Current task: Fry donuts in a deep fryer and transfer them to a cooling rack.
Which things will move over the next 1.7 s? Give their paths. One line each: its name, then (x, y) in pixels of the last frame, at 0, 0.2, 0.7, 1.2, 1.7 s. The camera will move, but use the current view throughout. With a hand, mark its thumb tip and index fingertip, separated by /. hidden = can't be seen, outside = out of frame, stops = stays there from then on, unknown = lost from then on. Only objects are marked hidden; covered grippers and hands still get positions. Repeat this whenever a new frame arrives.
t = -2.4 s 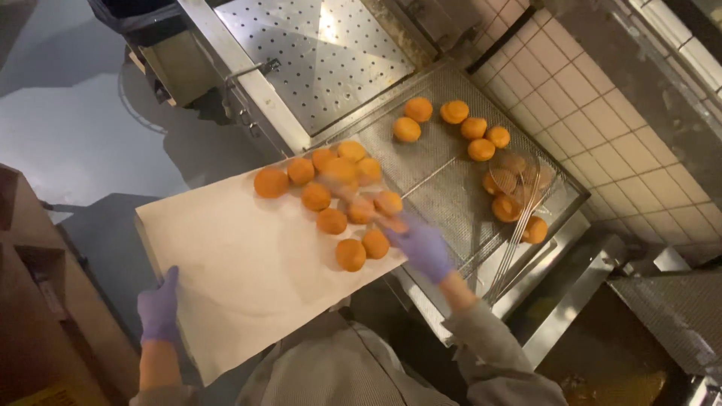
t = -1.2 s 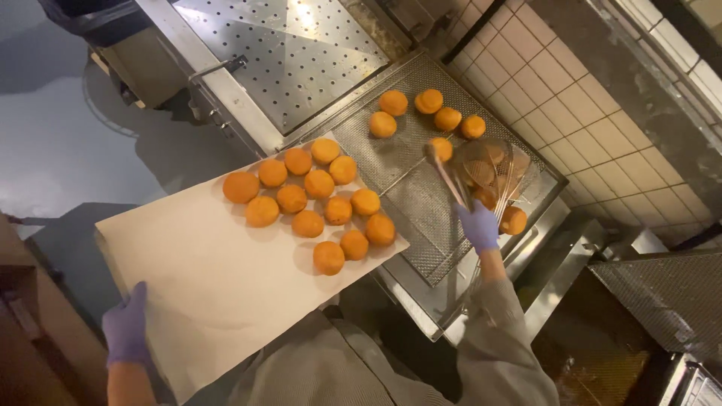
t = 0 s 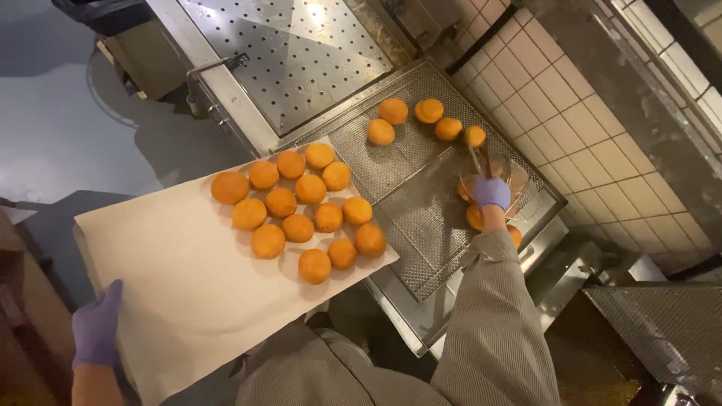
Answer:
paper-lined tray: (226, 273) (227, 270) (235, 261) (238, 270) (239, 260)
metal tongs: (481, 161) (481, 169) (337, 276) (459, 135) (408, 147)
round golden donut: (475, 135) (473, 135) (291, 273) stops
round golden donut: (448, 129) (448, 129) (448, 129) (448, 129) (381, 108)
left hand: (120, 282)/(114, 297) (117, 282)/(116, 294) (124, 277)/(120, 289) (132, 283)/(129, 298) (132, 285)/(134, 300)
right hand: (475, 173)/(491, 181) (476, 189)/(489, 197) (373, 295)/(373, 268) (451, 151)/(474, 154) (417, 174)/(433, 166)

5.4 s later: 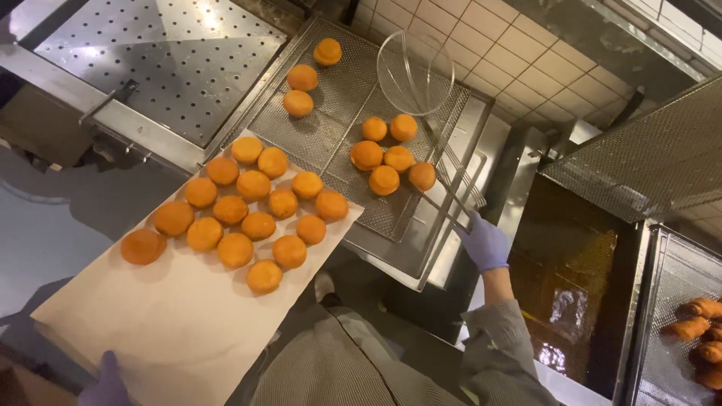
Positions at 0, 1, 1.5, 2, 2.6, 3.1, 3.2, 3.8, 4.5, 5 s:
paper-lined tray: (197, 288) (222, 291) (225, 293) (226, 295) (207, 298) (210, 295) (210, 296) (204, 296) (223, 294) (240, 281)
metal tongs: (444, 203) (277, 224) (396, 147) (292, 264) (422, 148) (393, 166) (347, 205) (413, 181) (429, 177) (176, 283)
wire skimmer: (419, 81) (360, 71) stops
round golden donut: (375, 129) (375, 129) (377, 130) (227, 266) (197, 288) stops
round golden donut: (403, 127) (403, 127) (403, 127) (403, 127) (403, 127) (355, 133) (295, 195) (243, 317) stops
round golden donut: (398, 158) (398, 158) (398, 158) (398, 158) (398, 158) (398, 158) (398, 158) (398, 158) (398, 146) (127, 279)
left hand: (110, 355)/(111, 366) (128, 354)/(133, 370) (131, 356)/(137, 369) (127, 360)/(135, 377) (112, 362)/(118, 374) (117, 362)/(124, 372) (118, 362)/(122, 372) (115, 362)/(121, 371) (133, 355)/(137, 364) (145, 347)/(156, 363)
right hand: (452, 229)/(468, 216) (309, 239)/(315, 215) (398, 165)/(420, 164) (335, 264)/(326, 240) (422, 173)/(443, 169) (406, 194)/(414, 174) (379, 233)/(375, 204) (421, 218)/(434, 198) (441, 205)/(453, 190) (215, 299)/(218, 269)

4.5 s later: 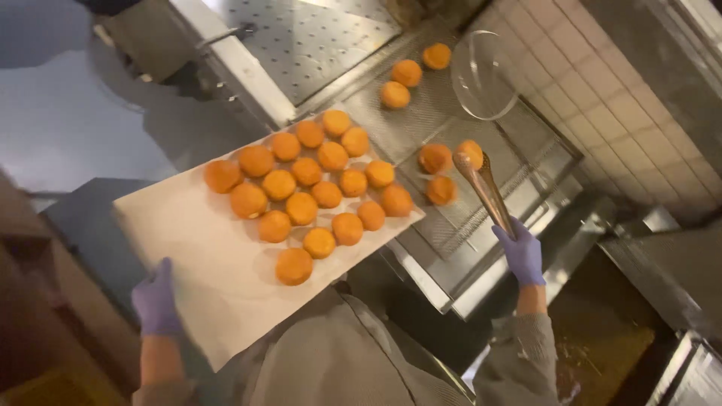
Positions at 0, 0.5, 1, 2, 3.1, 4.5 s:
paper-lined tray: (257, 235) (275, 229) (258, 234) (274, 225) (285, 234) (272, 239)
metal tongs: (489, 195) (233, 209) (453, 209) (265, 236) (417, 103) (479, 250)
round golden donut: (469, 156) (190, 191) (202, 200) stops
round golden donut: (441, 189) (441, 189) (441, 189) (226, 227) (241, 239) (241, 239)
round golden donut: (394, 95) (394, 95) (394, 95) (394, 95) (395, 78) (274, 276)
left hand: (168, 259)/(166, 268) (179, 256)/(181, 274) (171, 261)/(175, 273) (182, 250)/(192, 269) (191, 261)/(198, 277) (192, 282)/(197, 279)
right hand: (492, 226)/(507, 215) (261, 236)/(271, 210) (446, 235)/(469, 230) (306, 257)/(305, 228) (434, 124)/(438, 125) (454, 269)/(494, 276)

